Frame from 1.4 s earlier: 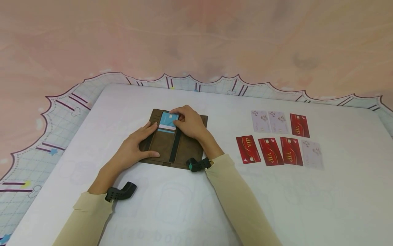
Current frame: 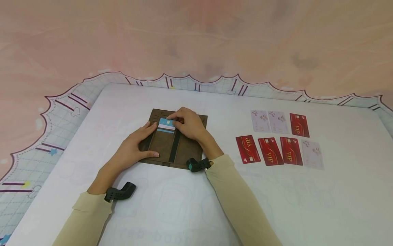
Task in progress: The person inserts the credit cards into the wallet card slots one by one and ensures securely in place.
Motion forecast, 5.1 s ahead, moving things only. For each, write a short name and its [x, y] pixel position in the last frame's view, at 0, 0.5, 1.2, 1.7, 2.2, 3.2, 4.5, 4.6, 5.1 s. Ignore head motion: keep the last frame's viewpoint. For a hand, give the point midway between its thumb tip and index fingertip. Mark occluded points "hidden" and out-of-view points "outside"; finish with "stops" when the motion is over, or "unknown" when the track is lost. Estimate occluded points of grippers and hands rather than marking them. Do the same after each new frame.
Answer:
right hand: [167, 120] [167, 120] [167, 122] [167, 122] [165, 123] [163, 123] [244, 132] [246, 135] [248, 141]

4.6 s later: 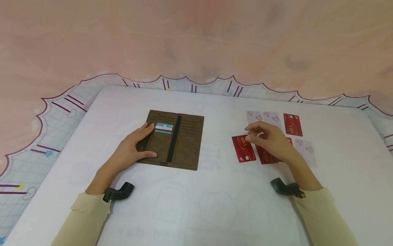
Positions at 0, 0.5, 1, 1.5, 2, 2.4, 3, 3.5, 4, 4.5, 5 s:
red VIP card: [244, 148] [244, 148] [244, 148] [244, 148] [247, 147] [247, 145] [237, 127] [214, 115] [195, 110] [182, 106] [176, 108]
right hand: [242, 134] [244, 140] [242, 142] [239, 146] [239, 145] [241, 139] [233, 119] [211, 107] [193, 102] [181, 98] [176, 102]

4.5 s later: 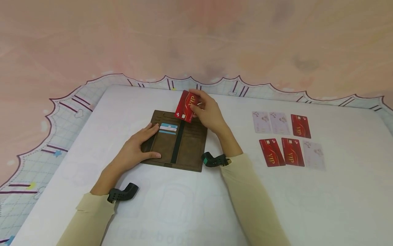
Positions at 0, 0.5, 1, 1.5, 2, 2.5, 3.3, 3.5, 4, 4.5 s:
red VIP card: [187, 107] [180, 109] [179, 111] [175, 113] [173, 114] [172, 116] stops
right hand: [186, 98] [181, 102] [179, 105] [174, 106] [171, 107] [170, 113] [171, 114] stops

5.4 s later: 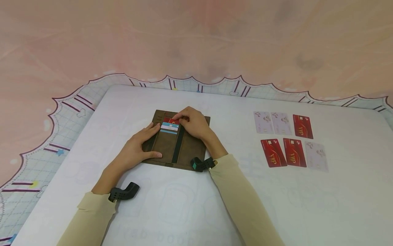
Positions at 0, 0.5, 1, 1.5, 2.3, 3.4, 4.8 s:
right hand: [173, 119] [174, 120] [174, 120] [174, 120] [211, 101] [263, 115] [259, 118]

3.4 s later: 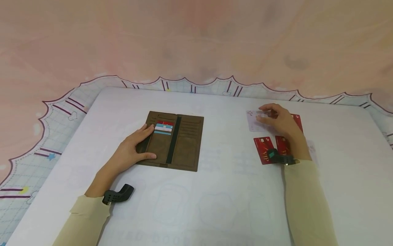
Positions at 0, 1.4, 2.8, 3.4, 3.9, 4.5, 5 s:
pale lilac floral card: [255, 121] [258, 119] [249, 108] [220, 103] [192, 105] [177, 106] [174, 108]
right hand: [254, 114] [251, 117] [247, 96] [220, 92] [194, 95] [179, 98] [177, 103]

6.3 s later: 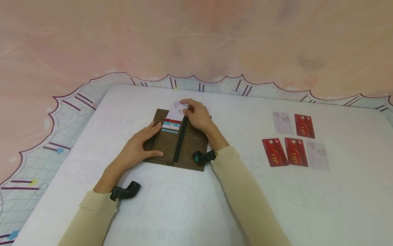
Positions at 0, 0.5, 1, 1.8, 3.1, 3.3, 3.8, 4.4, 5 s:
right hand: [178, 106] [175, 109] [174, 112] [174, 114] [174, 116] [174, 116] [191, 107] [236, 125] [275, 140]

